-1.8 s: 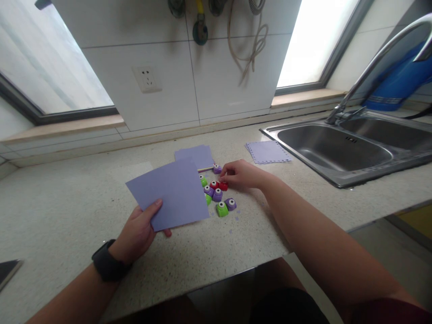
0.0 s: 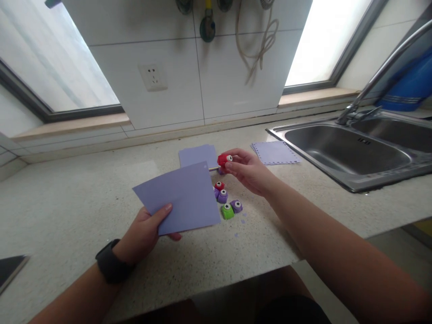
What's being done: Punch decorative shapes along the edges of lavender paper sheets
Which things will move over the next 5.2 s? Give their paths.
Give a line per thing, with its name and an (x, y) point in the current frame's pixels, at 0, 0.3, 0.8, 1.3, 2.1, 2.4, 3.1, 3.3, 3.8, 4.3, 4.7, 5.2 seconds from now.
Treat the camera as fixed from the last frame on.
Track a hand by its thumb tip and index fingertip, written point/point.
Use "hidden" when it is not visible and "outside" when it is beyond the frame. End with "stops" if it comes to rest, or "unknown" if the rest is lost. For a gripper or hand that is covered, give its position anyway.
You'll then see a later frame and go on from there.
lavender paper sheet: (182, 198) (182, 198) (182, 199) (181, 199) (176, 206) (176, 206) (181, 202) (181, 202) (183, 202) (182, 202) stops
red craft punch: (224, 161) (216, 169) (218, 170) (219, 170) (218, 186) (217, 187) (216, 184) (216, 184) (216, 183) (215, 183) (216, 184) (217, 188)
left hand: (174, 205)/(176, 203) (173, 206)/(176, 204) (173, 208)/(175, 207) (173, 209)/(174, 205) (172, 210)/(177, 213) (171, 210)/(176, 214) (174, 208)/(173, 216) (175, 207)/(173, 213) (177, 206)/(173, 207) (175, 207)/(174, 211) (174, 208)/(174, 217) (174, 209)/(175, 226)
right hand: (225, 165)/(223, 157) (219, 168)/(217, 161) (216, 175)/(216, 166) (217, 178)/(220, 166) (218, 203)/(213, 179) (217, 204)/(213, 182) (212, 197)/(216, 183) (212, 196)/(215, 181) (211, 194)/(215, 180) (211, 196)/(214, 179) (211, 197)/(212, 182) (213, 203)/(218, 187)

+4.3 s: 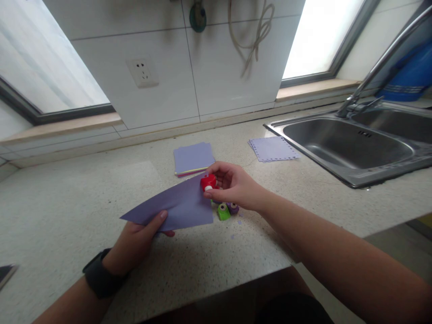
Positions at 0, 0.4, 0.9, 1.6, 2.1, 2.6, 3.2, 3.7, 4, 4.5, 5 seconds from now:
red craft punch: (208, 184) (209, 185) (211, 189) stops
left hand: (168, 210)/(167, 213) (167, 210)/(168, 219) (167, 212)/(168, 229) stops
right hand: (203, 198)/(207, 180) (202, 199)/(205, 183) (205, 206)/(211, 188) stops

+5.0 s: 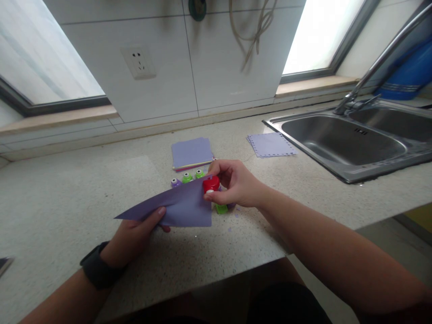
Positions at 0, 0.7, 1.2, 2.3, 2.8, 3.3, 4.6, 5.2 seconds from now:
lavender paper sheet: (173, 204) (172, 206) (168, 216) (170, 213) (172, 196) (173, 192) stops
red craft punch: (211, 184) (212, 189) (208, 210) (208, 211) (218, 166) (228, 153) (220, 171) (218, 170)
left hand: (164, 209)/(165, 223) (163, 209)/(167, 221) (165, 217)/(173, 204) (162, 215)/(174, 206) (163, 204)/(166, 225) (166, 202)/(166, 207) (165, 201)/(165, 198) (165, 202)/(165, 199)
right hand: (202, 201)/(211, 184) (204, 207)/(214, 188) (208, 227)/(210, 214) (207, 228)/(209, 214) (215, 181)/(215, 165) (228, 145)/(225, 155) (219, 171)/(221, 170) (218, 172)/(225, 169)

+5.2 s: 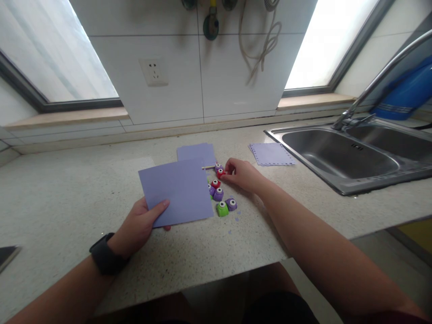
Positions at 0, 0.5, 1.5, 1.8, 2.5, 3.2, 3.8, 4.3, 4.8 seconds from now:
purple craft punch: (232, 204) (232, 204) (226, 171) (222, 168) (221, 169) (216, 169) (213, 177) (211, 180) (212, 181)
right hand: (220, 177)/(228, 174) (229, 194)/(236, 195) (228, 168)/(236, 169) (226, 165)/(230, 166) (223, 173)/(222, 162) (216, 176)/(218, 168) (213, 186)/(211, 171) (209, 189)/(208, 175) (209, 191)/(209, 179)

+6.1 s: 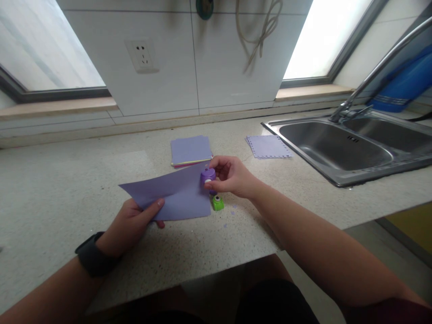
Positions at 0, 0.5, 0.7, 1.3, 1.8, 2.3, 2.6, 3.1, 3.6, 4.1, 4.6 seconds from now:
lavender paper sheet: (172, 193) (172, 195) (172, 195) (172, 194) (172, 193) (171, 193) (171, 192) (171, 194) (171, 196) (171, 199) (168, 217)
purple craft punch: (208, 176) (209, 177) (209, 178) (209, 176) (208, 176) (208, 176) (208, 175) (209, 177) (209, 179) (213, 186) (216, 211)
left hand: (165, 201)/(166, 204) (165, 201)/(166, 206) (165, 201)/(166, 204) (165, 201)/(165, 204) (164, 201)/(163, 206) (165, 201)/(164, 206) (164, 201)/(163, 206) (165, 201)/(164, 207) (165, 202)/(166, 208) (165, 205)/(170, 206) (161, 213)/(173, 202)
right hand: (204, 188)/(209, 172) (204, 190)/(211, 173) (205, 191)/(211, 173) (205, 190)/(211, 173) (204, 190)/(210, 172) (204, 189)/(209, 172) (204, 190)/(210, 173) (205, 191)/(211, 173) (204, 192)/(212, 174) (207, 203)/(214, 184) (206, 224)/(208, 213)

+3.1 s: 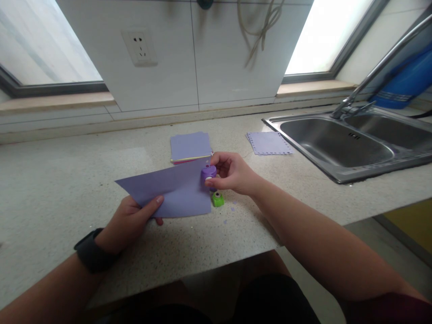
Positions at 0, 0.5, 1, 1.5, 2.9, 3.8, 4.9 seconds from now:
lavender paper sheet: (171, 190) (171, 192) (170, 196) (167, 213) (171, 187) stops
purple craft punch: (209, 173) (209, 175) (213, 182) (216, 207) (218, 166) (223, 168) (221, 170)
left hand: (164, 197)/(164, 203) (165, 198)/(165, 204) (165, 201)/(170, 202) (160, 209)/(172, 198) (162, 193)/(164, 189) (160, 194)/(162, 182) (160, 193)/(163, 184)
right hand: (205, 187)/(211, 169) (204, 188)/(212, 170) (207, 199)/(214, 180) (206, 220)/(208, 209) (213, 176)/(214, 163) (217, 165)/(222, 168) (223, 159)/(220, 159)

